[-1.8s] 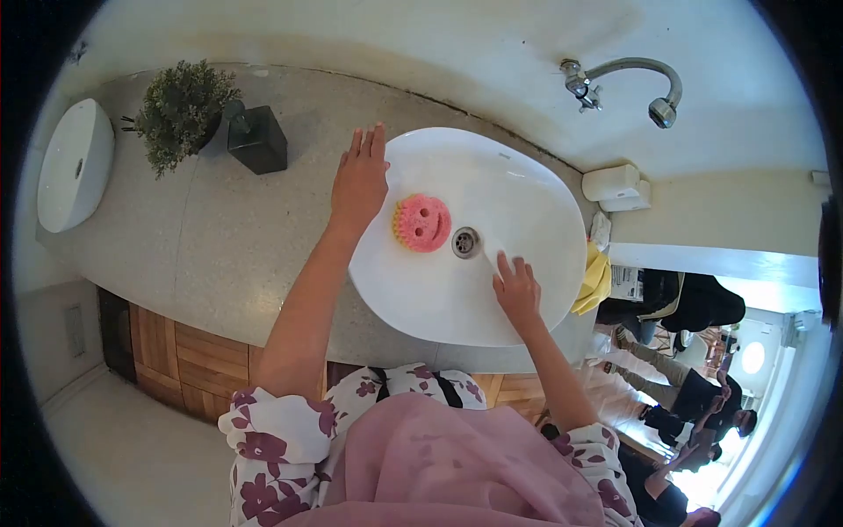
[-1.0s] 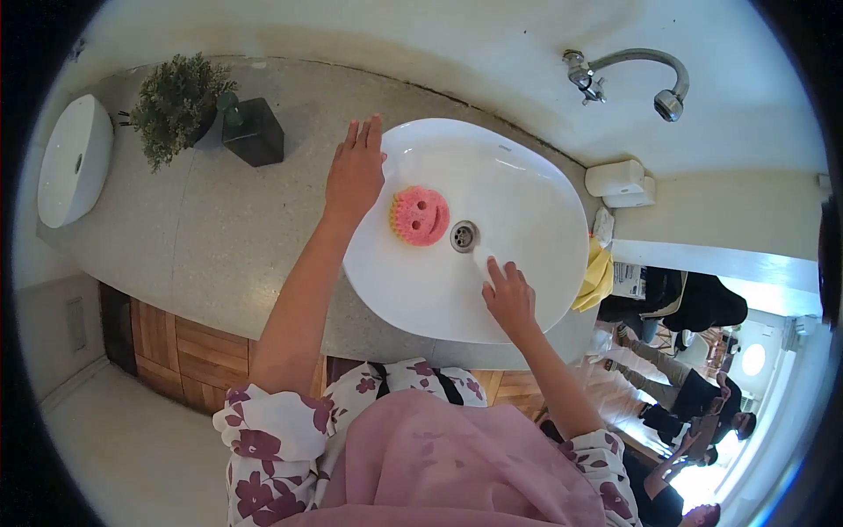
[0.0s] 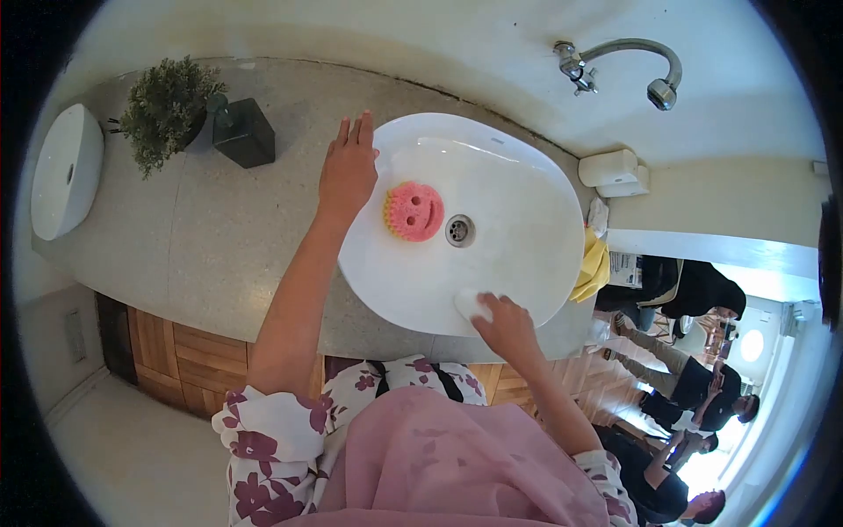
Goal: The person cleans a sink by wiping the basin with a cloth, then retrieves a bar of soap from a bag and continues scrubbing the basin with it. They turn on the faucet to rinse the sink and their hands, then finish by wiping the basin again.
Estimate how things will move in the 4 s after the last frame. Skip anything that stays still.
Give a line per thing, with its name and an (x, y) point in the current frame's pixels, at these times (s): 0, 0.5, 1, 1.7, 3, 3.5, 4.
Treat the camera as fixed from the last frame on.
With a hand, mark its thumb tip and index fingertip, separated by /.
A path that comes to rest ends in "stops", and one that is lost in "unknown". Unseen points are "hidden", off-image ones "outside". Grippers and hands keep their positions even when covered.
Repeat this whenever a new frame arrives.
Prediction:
white oval scrubber: (473, 307) (462, 277) (463, 264) (472, 297) (477, 311) (469, 299) (460, 295)
right hand: (476, 320)/(482, 298) (464, 287)/(472, 268) (464, 278)/(474, 257) (478, 317)/(479, 293) (486, 326)/(485, 303) (476, 312)/(474, 289) (468, 301)/(463, 283)

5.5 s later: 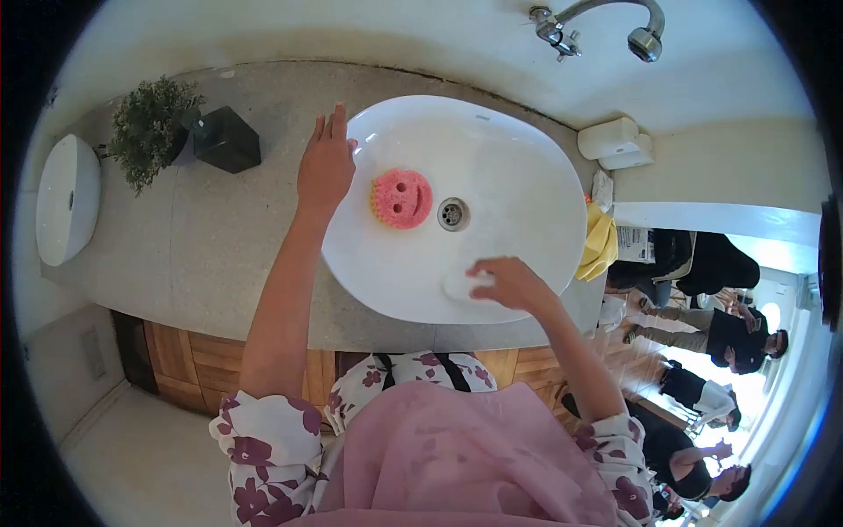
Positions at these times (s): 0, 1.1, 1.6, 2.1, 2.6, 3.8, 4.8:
white oval scrubber: (468, 286) (464, 285) (461, 258) (465, 239) (464, 248) (485, 299) (451, 297)
right hand: (476, 290)/(476, 270) (470, 298)/(474, 276) (465, 272)/(472, 254) (466, 254)/(475, 233) (469, 261)/(474, 242) (494, 308)/(486, 288) (472, 307)/(452, 285)

